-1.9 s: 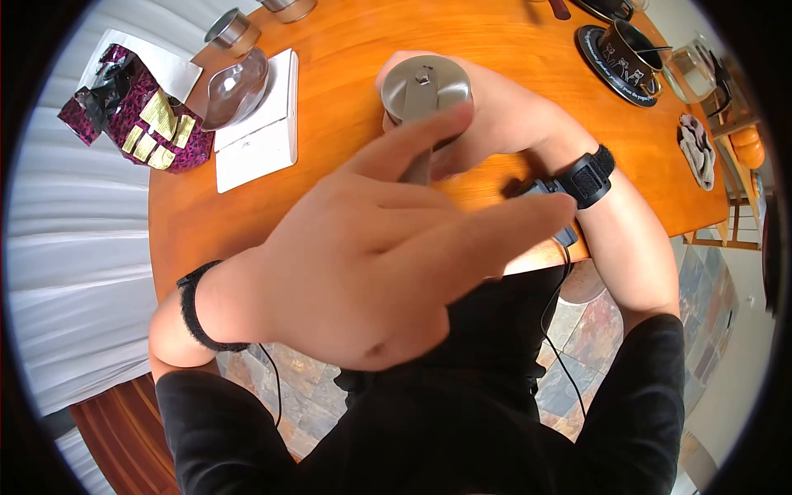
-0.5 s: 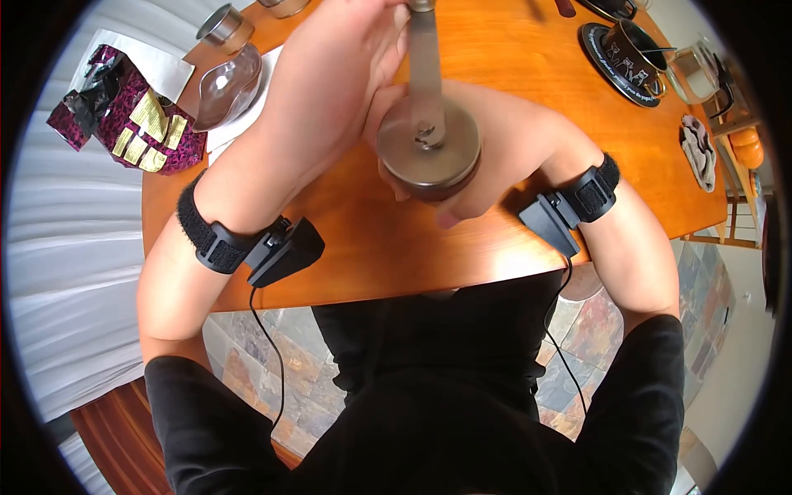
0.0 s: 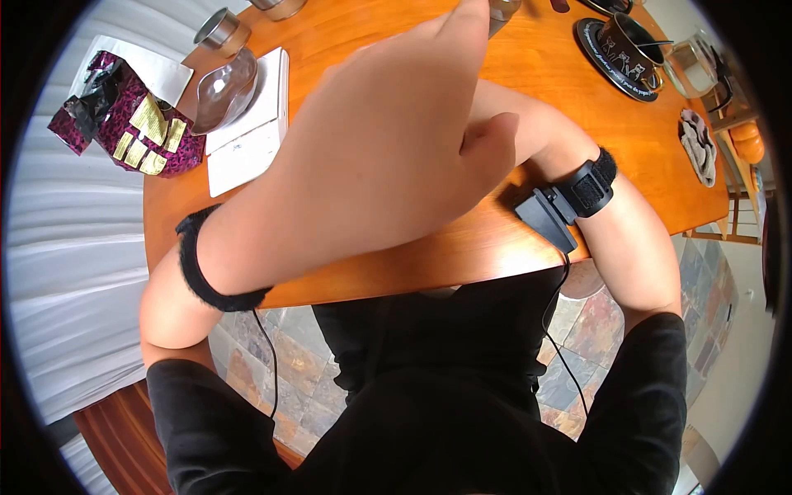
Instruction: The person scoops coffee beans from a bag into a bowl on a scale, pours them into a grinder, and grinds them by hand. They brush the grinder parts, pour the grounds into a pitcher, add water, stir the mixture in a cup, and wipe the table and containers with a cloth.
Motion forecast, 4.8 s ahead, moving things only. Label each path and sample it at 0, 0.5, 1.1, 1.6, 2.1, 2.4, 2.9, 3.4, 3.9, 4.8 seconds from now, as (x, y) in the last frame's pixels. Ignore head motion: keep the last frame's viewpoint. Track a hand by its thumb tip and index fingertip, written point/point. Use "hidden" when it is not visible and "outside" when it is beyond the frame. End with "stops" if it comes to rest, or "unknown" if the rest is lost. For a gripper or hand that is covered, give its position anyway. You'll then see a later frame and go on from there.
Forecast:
steel coffee grinder body with brown grip: hidden hidden (422, 129) (422, 162) (416, 141) (426, 123) (443, 92) (426, 124) (442, 111) (420, 144)
metal crank handle with knob: (500, 15) (599, 167) (346, 118) (356, 71) (380, 47) (373, 55) (360, 72) (459, 32) (438, 127) (442, 44)
round steel grinder lid: hidden hidden (414, 83) (413, 117) (404, 99) (416, 80) (438, 48) (413, 85) (425, 68) (408, 104)
left hand: (496, 138)/(490, 24) (543, 193)/(578, 134) (274, 143)/(319, 72) outside outside/(342, 1) (551, 86)/(480, 71) (291, 104)/(237, 134) outside (436, 247)/(376, 219) outside
right hand: (426, 187)/(403, 145) (416, 164)/(395, 121) (413, 165)/(389, 117) (418, 191)/(386, 134) (414, 169)/(379, 112) (407, 154)/(394, 108) (427, 134)/(415, 87) (426, 166)/(387, 107) (420, 143)/(405, 87) (421, 180)/(379, 117)

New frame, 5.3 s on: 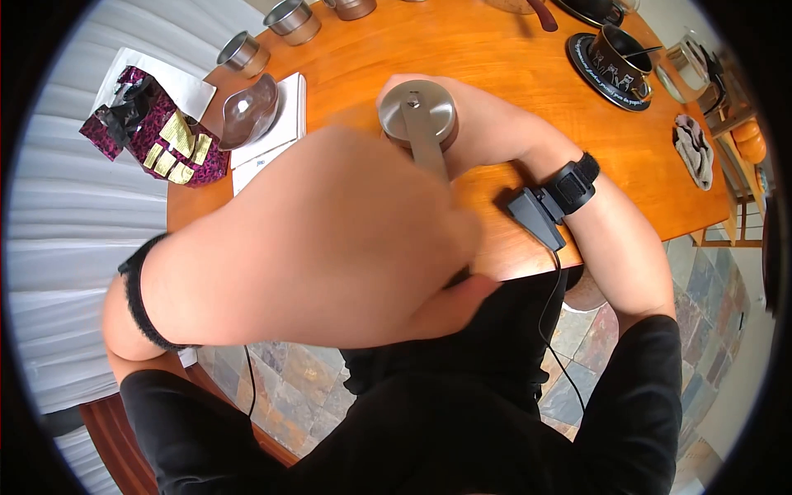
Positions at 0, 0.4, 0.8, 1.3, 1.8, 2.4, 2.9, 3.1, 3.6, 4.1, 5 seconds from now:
steel coffee grinder body with brown grip: (421, 139) (424, 139) (411, 168) (412, 162) (414, 155) (411, 159) (420, 124) (425, 105) (409, 173) stops
metal crank handle with knob: (428, 158) (352, 129) (387, 81) (365, 104) (343, 129) (445, 104) (419, 90) (410, 86) (393, 78) stops
round steel grinder lid: (416, 111) (417, 103) (405, 130) (408, 122) (412, 115) (405, 123) (421, 62) (429, 28) (404, 129) (402, 131) (400, 135)
left hand: (449, 277)/(410, 254) (286, 181)/(246, 175) (391, 20)/(344, 47) (502, 223)/(463, 191) (292, 149)/(252, 163) (521, 77)/(468, 57) (437, 102)/(397, 95) (296, 26)/(290, 66) (381, 29)/(353, 44) (529, 233)/(480, 193) (409, 18)/(358, 32)
right hand: (411, 178)/(394, 129) (424, 181)/(396, 131) (420, 199)/(382, 149) (414, 187)/(386, 136) (427, 196)/(381, 138) (423, 191)/(391, 144) (457, 118)/(402, 70) (463, 108)/(397, 61) (419, 213)/(375, 161) (399, 169)/(381, 116) (417, 201)/(383, 149)

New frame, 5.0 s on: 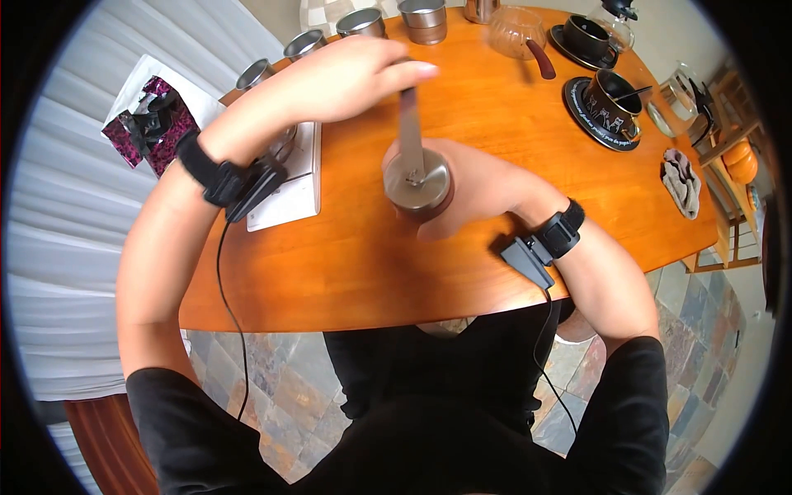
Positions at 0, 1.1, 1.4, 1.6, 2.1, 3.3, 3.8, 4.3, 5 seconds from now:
steel coffee grinder body with brown grip: (422, 210) (423, 205) (425, 191) (422, 192) (417, 186) (401, 182) (402, 179) (402, 176) (406, 164)
metal crank handle with knob: (411, 129) (362, 170) (379, 156) (370, 161) (398, 102) (436, 144) (432, 142) (428, 140) (435, 131)
round steel grinder lid: (416, 179) (420, 168) (422, 157) (418, 160) (412, 155) (398, 163) (396, 132) (324, 128) (334, 147)
left hand: (429, 73)/(383, 80) (312, 169)/(286, 185) (355, 158)/(329, 177) (350, 167)/(328, 186) (382, 145)/(392, 138) (394, 206)/(402, 140) (406, 163)/(369, 140) (318, 155)/(336, 90) (325, 184)/(348, 114)
right hand: (427, 239)/(400, 191) (428, 234)/(398, 185) (423, 225)/(401, 174) (416, 222)/(397, 169) (428, 132)/(385, 89) (419, 187)/(390, 138) (404, 207)/(391, 144) (408, 214)/(393, 140) (409, 210)/(399, 131)

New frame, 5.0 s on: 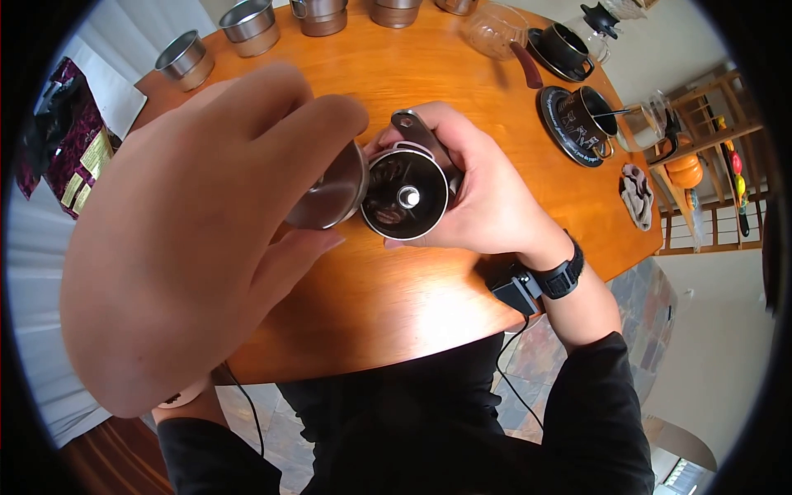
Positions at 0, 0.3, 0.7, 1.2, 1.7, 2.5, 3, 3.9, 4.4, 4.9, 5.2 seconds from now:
steel coffee grinder body with brown grip: (405, 197) (412, 179) (403, 168) (406, 160) (409, 153) (408, 158) (420, 155) (417, 165) (397, 193) (389, 227) (380, 229)
metal crank handle with knob: (433, 148) (438, 127) (431, 123) (431, 104) (456, 94) (448, 101) (467, 97) (468, 120) (432, 150) (432, 187) (430, 181)
round steel grinder lid: (323, 183) (324, 194) (325, 198) (323, 191) (315, 191) (312, 191) (314, 197) (318, 193) (355, 156) (383, 197) (378, 197)
left hand: (294, 233)/(347, 124) (284, 248)/(326, 142) (281, 253)/(318, 151) (280, 247)/(314, 145) (277, 246)/(305, 145) (283, 245)/(312, 136) (288, 252)/(311, 140) (290, 250)/(317, 139) (319, 213)/(366, 93) (368, 247)/(400, 160) (357, 248)/(387, 154)
right hand: (391, 249)/(382, 142) (392, 235)/(394, 136) (385, 221)/(393, 120) (388, 218)/(393, 117) (399, 219)/(409, 94) (397, 226)/(400, 115) (401, 230)/(416, 107) (394, 206)/(412, 112) (386, 237)/(380, 148) (382, 258)/(364, 172) (386, 251)/(368, 178)

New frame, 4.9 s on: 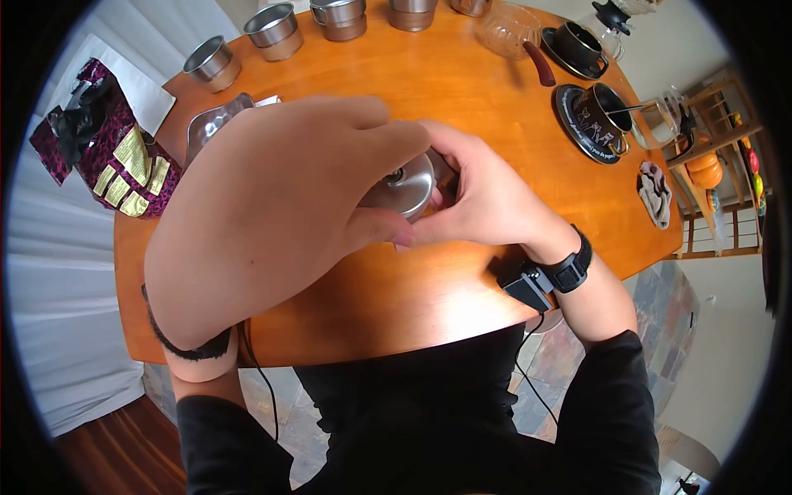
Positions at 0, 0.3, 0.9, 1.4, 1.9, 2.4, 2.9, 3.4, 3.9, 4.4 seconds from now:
steel coffee grinder body with brown grip: (406, 213) (397, 215) (395, 211) (395, 211) (407, 189) (425, 179) (429, 180) (431, 169) stops
metal crank handle with knob: (445, 177) (443, 172) (548, 83) (344, 99) (400, 184) (383, 181) (378, 178) (375, 172) (381, 156) (358, 150)
round steel grinder lid: (397, 183) (393, 183) (392, 182) (392, 182) (412, 155) (435, 149) (439, 147) (440, 138) (439, 138) (432, 141)
left hand: (385, 229)/(412, 150) (375, 230)/(401, 145) (414, 260)/(425, 115) (269, 182)/(254, 150) (310, 230)/(303, 219) (292, 256)/(297, 241) (287, 238)/(286, 218) (295, 225)/(293, 204) (326, 176)/(283, 176) (298, 156)/(249, 169)
right hand: (399, 243)/(383, 164) (403, 236)/(387, 170) (570, 28)/(542, 25) (446, 200)/(405, 69) (395, 220)/(379, 156) (410, 213)/(398, 136) (408, 205)/(407, 140) (424, 203)/(402, 120) (403, 194)/(407, 133) (403, 196)/(403, 139)

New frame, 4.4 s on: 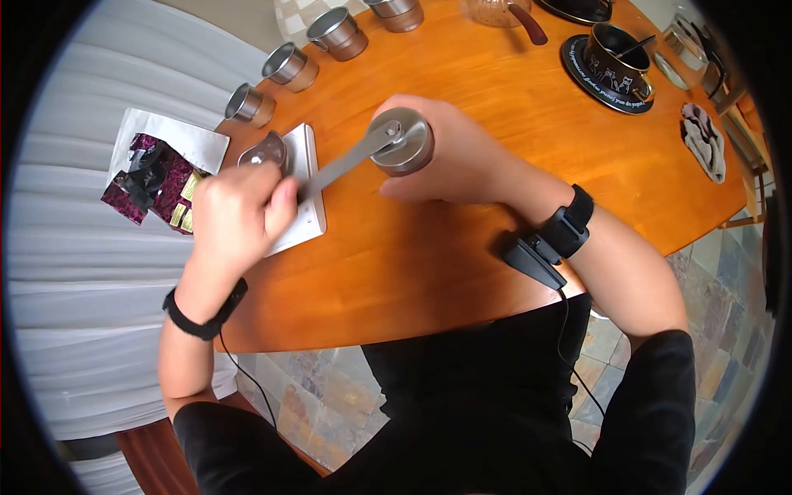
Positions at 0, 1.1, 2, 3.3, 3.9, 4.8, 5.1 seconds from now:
steel coffee grinder body with brown grip: (406, 161) (409, 160) hidden (410, 161) (417, 183) (411, 183) (409, 184)
metal crank handle with knob: (345, 162) (400, 190) hidden (391, 157) (355, 150) (530, 120) (415, 193)
round steel grinder lid: (398, 139) (405, 138) hidden (403, 149) (403, 156) stops
left hand: (295, 179)/(265, 195) (427, 277)/(383, 271) (546, 244)/(483, 208) (480, 290)/(472, 264) (297, 103)/(309, 106) (497, 202)/(513, 104) (496, 330)/(494, 302)
right hand: (388, 192)/(377, 144) (387, 181)/(383, 143) (409, 157)/(404, 117) (397, 210)/(382, 162) (396, 215)/(379, 163) (408, 217)/(388, 176) (397, 199)/(379, 165)

